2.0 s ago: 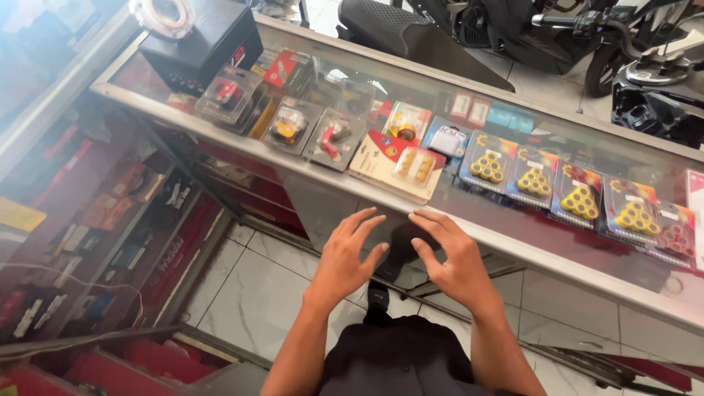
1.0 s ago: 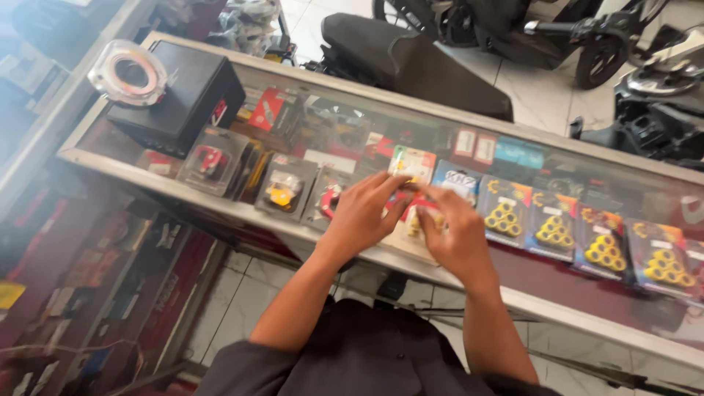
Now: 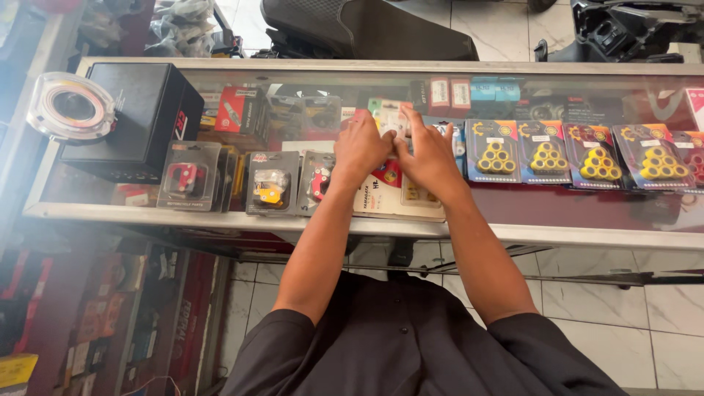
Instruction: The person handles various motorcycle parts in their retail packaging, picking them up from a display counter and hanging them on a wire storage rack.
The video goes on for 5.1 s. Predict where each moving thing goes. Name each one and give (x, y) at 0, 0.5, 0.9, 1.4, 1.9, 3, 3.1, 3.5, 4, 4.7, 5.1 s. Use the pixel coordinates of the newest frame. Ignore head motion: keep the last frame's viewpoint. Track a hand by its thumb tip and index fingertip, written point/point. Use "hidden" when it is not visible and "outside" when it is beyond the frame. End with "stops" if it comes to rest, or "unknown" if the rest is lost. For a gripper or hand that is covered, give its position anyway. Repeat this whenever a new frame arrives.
Brembo blister pack with green, white and red card: (391, 124) (398, 121) (401, 124) (413, 108) (437, 147) (540, 248) (573, 265) (700, 346) outside outside outside
left hand: (392, 135)/(370, 127) (393, 103)/(371, 94) (399, 100)/(389, 102) (364, 112)/(371, 101) (396, 156)/(399, 154) (536, 297)/(550, 239) (575, 320)/(589, 261) outside outside outside outside
right hand: (396, 141)/(404, 104) (405, 146)/(429, 96) (416, 124)/(410, 110) (459, 100)/(448, 99) (485, 147)/(474, 138) (557, 299)/(587, 259) (598, 320)/(628, 280) outside outside outside outside

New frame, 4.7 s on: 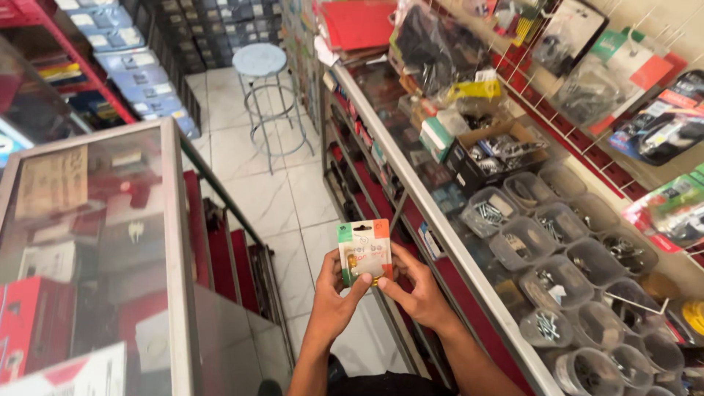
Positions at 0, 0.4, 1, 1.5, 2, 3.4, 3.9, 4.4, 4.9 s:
Brembo blister pack with green, white and red card: (365, 253) (346, 219) (350, 152) (362, 109) (365, 90) (356, 20) (390, 10) outside outside
left hand: (369, 274)/(355, 249) (346, 239)/(332, 210) (353, 177)/(341, 141) (366, 130)/(355, 99) (367, 105)/(360, 79) (347, 27)/(355, 7) (373, 10)/outside outside outside
right hand: (379, 282)/(381, 240) (357, 246)/(365, 209) (360, 172)/(365, 144) (372, 125)/(376, 99) (372, 108)/(379, 85) (354, 42)/(372, 23) (384, 38)/(409, 22) outside outside

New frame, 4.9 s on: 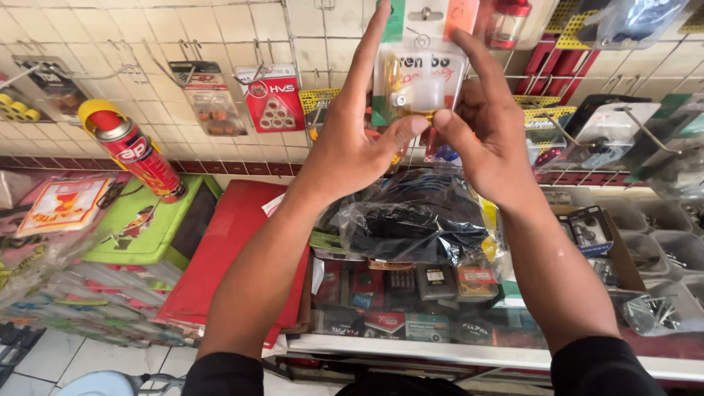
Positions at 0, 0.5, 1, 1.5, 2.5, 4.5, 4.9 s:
Brembo blister pack with green, white and red card: (424, 64) (407, 33) (423, 27) (429, 7) outside (430, 34) (425, 34)
left hand: (435, 125)/(375, 17) (412, 71)/outside (416, 11)/outside outside outside unknown
right hand: (439, 116)/(465, 40) (422, 72)/(446, 14) (422, 59)/(448, 2) (419, 69)/(432, 12) (434, 70)/(437, 15) (443, 80)/(448, 11) (442, 77)/(447, 12)

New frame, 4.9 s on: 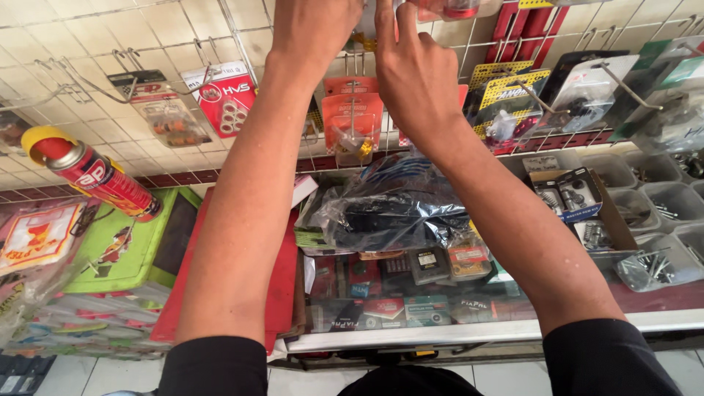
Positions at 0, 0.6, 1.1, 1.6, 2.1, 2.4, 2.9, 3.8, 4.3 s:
Brembo blister pack with green, white and red card: (368, 17) (362, 25) (361, 29) (361, 29) (361, 29) hidden hidden hidden hidden
right hand: (401, 60)/outside (396, 65)/outside (369, 91)/(378, 27) (366, 184)/(365, 139) (347, 260)/(336, 220) (336, 319)/(315, 289) outside outside outside

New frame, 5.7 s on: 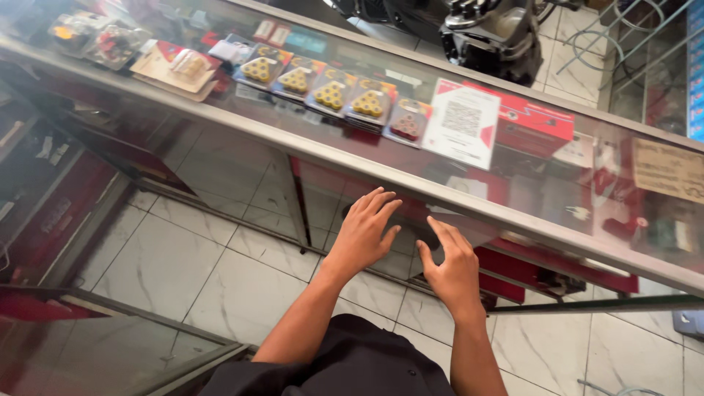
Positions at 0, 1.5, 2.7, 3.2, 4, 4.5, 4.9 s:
blue KNZ blister pack with a white part: (232, 49) (232, 49) (232, 49) (232, 49) (227, 40) (226, 34) (221, 18)
left hand: (397, 228)/(398, 199) (182, 159)/(168, 134) (174, 19)/outside (214, 26)/(205, 18) (224, 45)/(218, 43) (227, 40)/(215, 31) (221, 26)/(211, 6)
right hand: (419, 243)/(430, 218) (203, 143)/(199, 118) (199, 43)/(202, 19) (206, 43)/(217, 16) (218, 53)/(214, 28) (212, 46)/(205, 16) (203, 38)/(199, 2)

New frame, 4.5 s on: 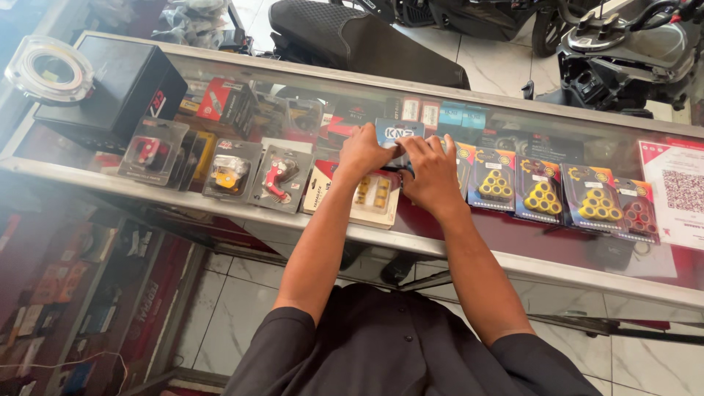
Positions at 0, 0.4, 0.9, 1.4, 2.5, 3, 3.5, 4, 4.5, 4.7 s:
blue KNZ blister pack with a white part: (398, 143) (399, 130) (388, 139) (396, 133) (392, 138) (389, 174) (413, 206) (578, 317) outside outside
left hand: (402, 150)/(372, 135) (399, 139)/(377, 114) (386, 133)/(380, 113) (397, 114)/(388, 104) (366, 146)/(361, 89) (360, 176)/(371, 127) (389, 199)/(399, 150) (555, 298)/(586, 259) outside outside
right hand: (405, 172)/(399, 141) (401, 168)/(402, 132) (402, 146)/(401, 118) (422, 129)/(416, 94) (419, 146)/(433, 105) (412, 181)/(428, 138) (436, 216)/(457, 177) (617, 354)/(658, 322) outside outside

